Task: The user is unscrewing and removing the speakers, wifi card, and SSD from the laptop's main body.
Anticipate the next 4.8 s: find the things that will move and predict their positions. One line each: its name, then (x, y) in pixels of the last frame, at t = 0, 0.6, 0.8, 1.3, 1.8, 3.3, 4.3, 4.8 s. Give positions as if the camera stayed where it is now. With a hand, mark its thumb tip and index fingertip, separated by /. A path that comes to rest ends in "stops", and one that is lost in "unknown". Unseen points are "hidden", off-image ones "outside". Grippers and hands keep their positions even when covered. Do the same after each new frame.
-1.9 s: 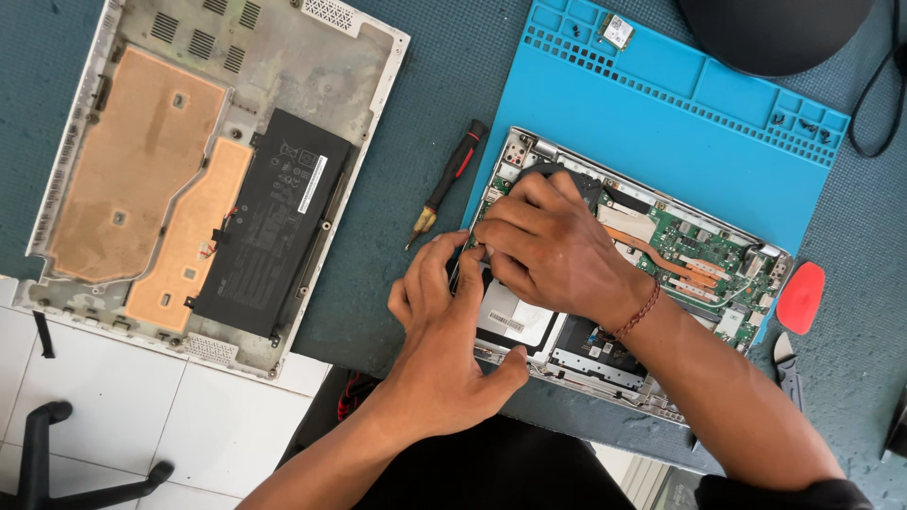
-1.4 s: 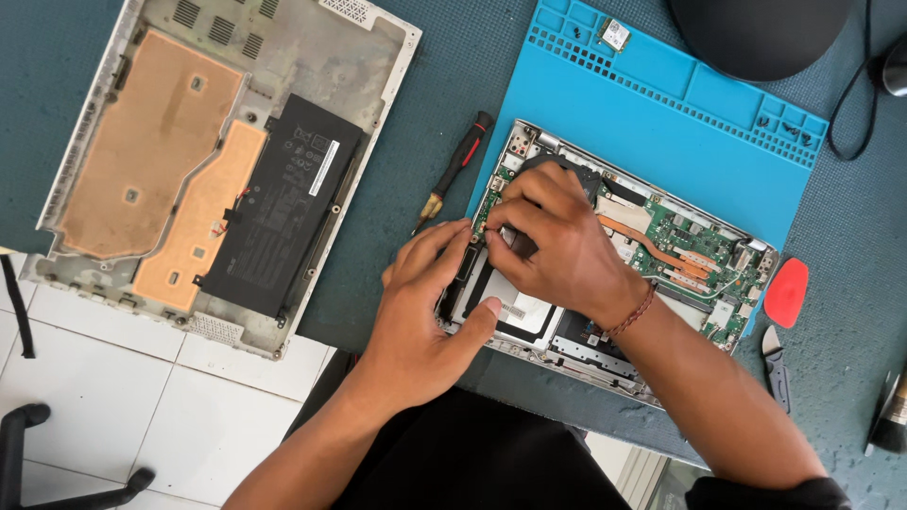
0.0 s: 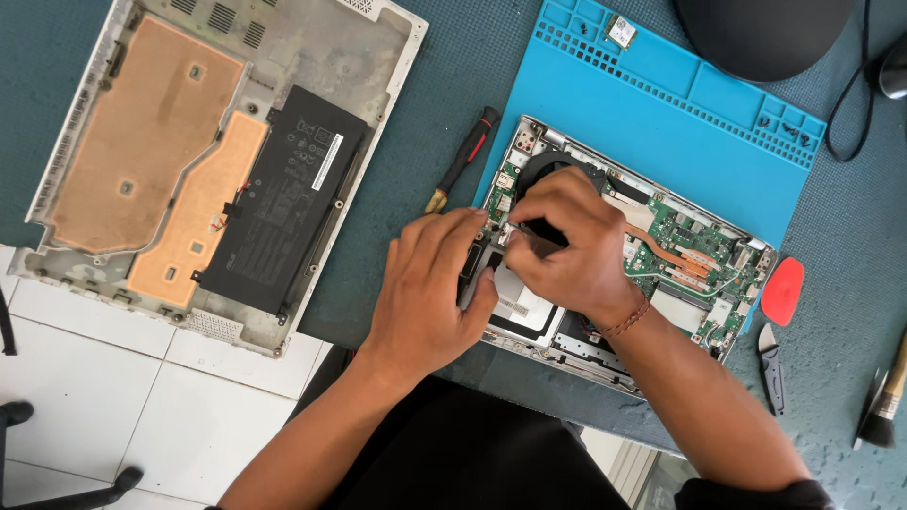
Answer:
black and red screwdriver: (459, 164) (459, 164) (459, 164) (459, 164) (463, 165) (593, 342) (619, 261) (573, 229)
left hand: (486, 272)/(487, 214) (453, 216)/(455, 194) (476, 229)/(477, 206) (457, 211)/(460, 174) (442, 201)/(449, 168) (543, 335)/(537, 319) (519, 267)/(505, 243) (514, 268)/(504, 238)
right hand: (514, 223)/(509, 222) (587, 174)/(585, 162) (559, 226)/(551, 214) (496, 220)/(500, 226) (498, 228)/(497, 226) (581, 353)/(585, 330) (617, 255)/(659, 248) (568, 221)/(598, 211)

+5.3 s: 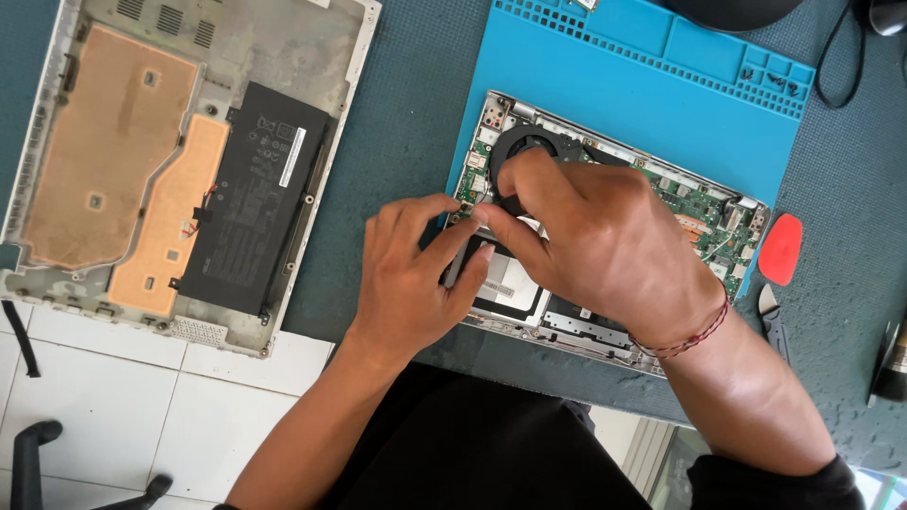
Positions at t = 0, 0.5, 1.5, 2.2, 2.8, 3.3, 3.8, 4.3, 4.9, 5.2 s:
black and red screwdriver: hidden hidden hidden hidden (514, 213) (512, 215) (510, 216) (530, 213) (538, 207) (544, 205)
right hand: (484, 214)/(515, 195) (521, 204)/(514, 234) (498, 201)/(504, 213) (480, 210)/(535, 203) (520, 207)/(499, 200) (490, 206)/(512, 202) (522, 213)/(501, 201) (494, 209)/(530, 203) (533, 202)/(542, 195) (553, 197)/(567, 187)

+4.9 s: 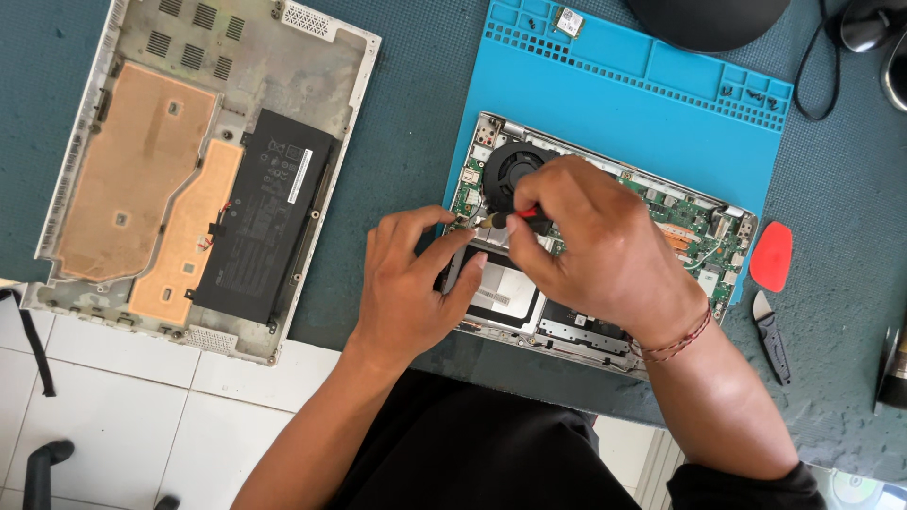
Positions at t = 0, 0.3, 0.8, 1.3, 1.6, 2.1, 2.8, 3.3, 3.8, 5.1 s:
black and red screwdriver: (522, 215) (529, 214) (502, 218) (515, 219) (519, 219) (570, 192) (590, 228) (572, 250) (651, 142) (614, 132)
tiny screw: hidden hidden hidden hidden hidden (488, 216) (512, 241) (504, 233) hidden (570, 188)
left hand: (480, 256)/(472, 233) (479, 255)/(474, 234) (480, 256)/(471, 232) (479, 255)/(472, 233) (481, 256)/(474, 234) (479, 258)/(473, 236) (513, 271)/(509, 250) (508, 236)/(512, 235) (501, 215)/(506, 212) (569, 185)/(573, 195)
right hand: (518, 211)/(524, 204) (538, 207)/(550, 197) (495, 211)/(489, 203) (484, 211)/(509, 207) (490, 205)/(515, 208) (587, 165)/(610, 165) (620, 204)/(625, 209) (584, 255)/(605, 241) (659, 154)/(658, 132) (565, 203)/(561, 192)

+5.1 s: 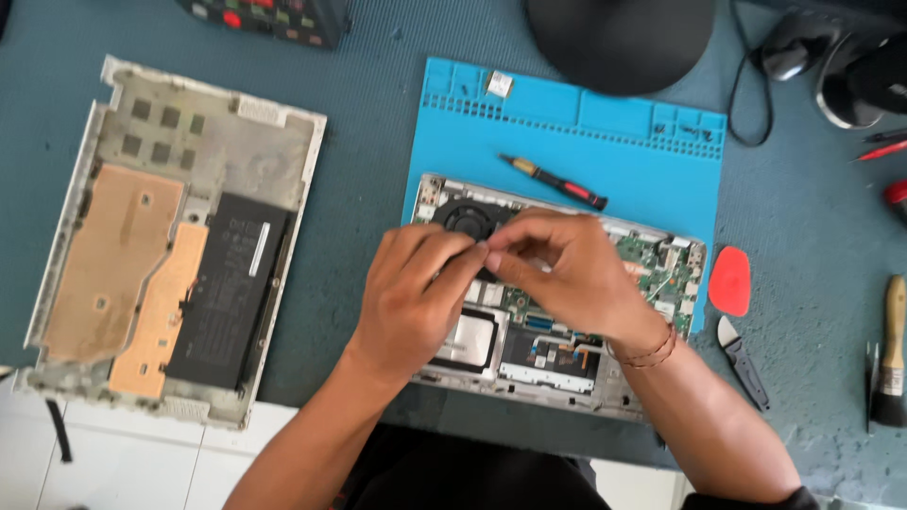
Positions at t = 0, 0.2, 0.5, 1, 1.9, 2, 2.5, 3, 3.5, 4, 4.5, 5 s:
silver foil-covered SSD: (479, 292) (479, 292) (479, 292) (479, 292) (450, 290) (450, 287) (453, 286) (457, 281) (459, 281) (463, 285) (458, 285) (454, 285)
left hand: (480, 250)/(486, 259) (481, 243)/(484, 260) (470, 246)/(463, 227) (472, 261)/(466, 239) (404, 349)/(402, 297) (406, 348)/(406, 297) (403, 345)/(405, 295) (409, 316)/(411, 290) (414, 287)/(411, 294) stops
right hand: (487, 264)/(482, 254) (490, 253)/(484, 246) (541, 122)/(539, 121) (536, 123)/(531, 121) (429, 311)/(418, 275) (425, 304)/(419, 272) (423, 296)/(421, 276) (423, 296)/(428, 276) (423, 298)/(426, 277) (441, 297)/(449, 281) stops

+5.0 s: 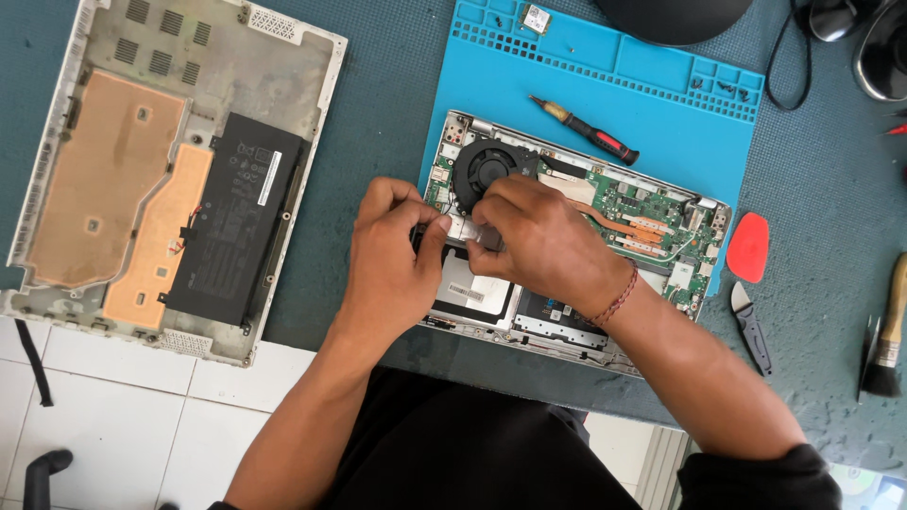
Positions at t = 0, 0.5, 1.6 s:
silver foil-covered SSD: (476, 234) (463, 229) (596, 219)
left hand: (440, 219)/(441, 233) (428, 215)/(423, 219) (600, 185)/(600, 176)
right hand: (469, 233)/(478, 222) (460, 228)/(466, 215) (610, 206)/(577, 206)

